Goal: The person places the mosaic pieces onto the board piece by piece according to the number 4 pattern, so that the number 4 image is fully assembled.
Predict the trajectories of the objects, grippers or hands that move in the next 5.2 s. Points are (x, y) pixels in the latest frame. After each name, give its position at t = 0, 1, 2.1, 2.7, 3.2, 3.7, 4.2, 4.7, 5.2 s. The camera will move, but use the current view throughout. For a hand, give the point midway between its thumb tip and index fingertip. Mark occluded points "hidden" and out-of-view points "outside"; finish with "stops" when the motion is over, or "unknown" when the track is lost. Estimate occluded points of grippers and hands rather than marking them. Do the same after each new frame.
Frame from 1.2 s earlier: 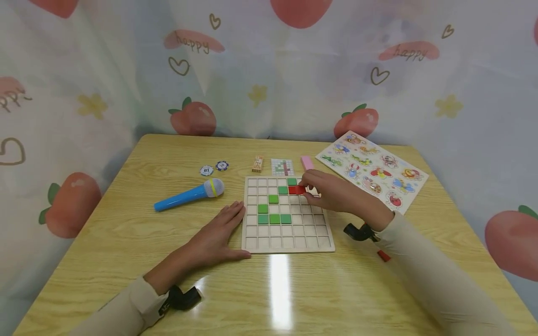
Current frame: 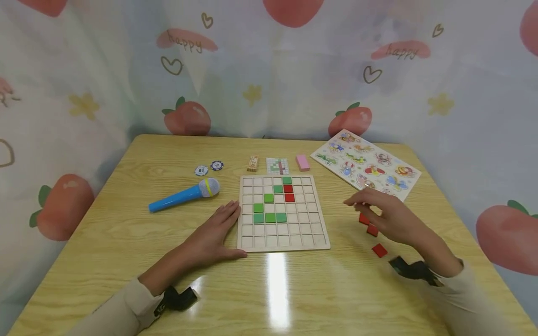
red square mosaic tile: (379, 250) (371, 244) (290, 207) stops
red square mosaic tile: (372, 231) (372, 231) (372, 231) (372, 231) (372, 231) (372, 231) (365, 231) (307, 217) (292, 218)
right hand: (353, 210) (375, 249) (293, 213) (343, 207) (384, 232) (375, 237) (368, 234) (310, 222) (293, 222)

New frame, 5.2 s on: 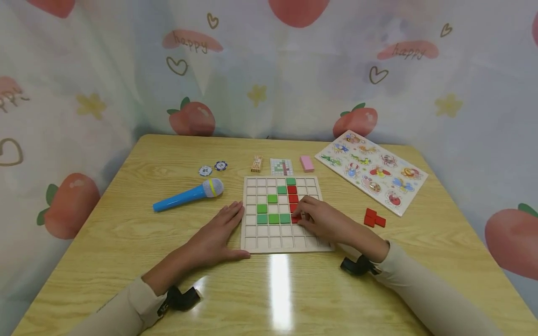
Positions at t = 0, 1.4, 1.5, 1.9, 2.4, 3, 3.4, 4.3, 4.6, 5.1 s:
red square mosaic tile: (380, 221) (380, 221) (380, 221) (372, 216) (302, 233) (296, 231) stops
red square mosaic tile: (369, 220) (369, 220) (369, 220) (369, 220) (369, 220) (369, 220) (369, 220) (368, 222) (361, 222) (299, 243)
right hand: (297, 223) (387, 225) (387, 225) (377, 222) (309, 241) (298, 239) (311, 229) (374, 231) (366, 230) (304, 250)

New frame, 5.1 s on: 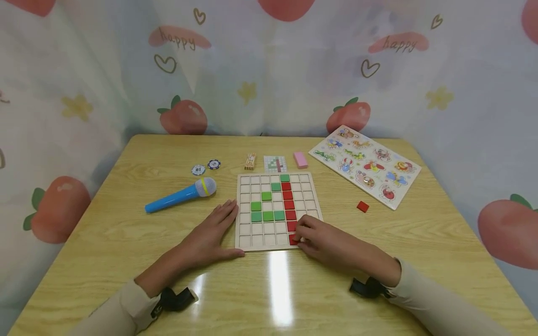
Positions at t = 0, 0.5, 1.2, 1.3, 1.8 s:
red square mosaic tile: (362, 206) (362, 206) (362, 206) (363, 206) (341, 208)
right hand: (300, 247) (304, 243) (372, 207) (369, 208) (350, 211)

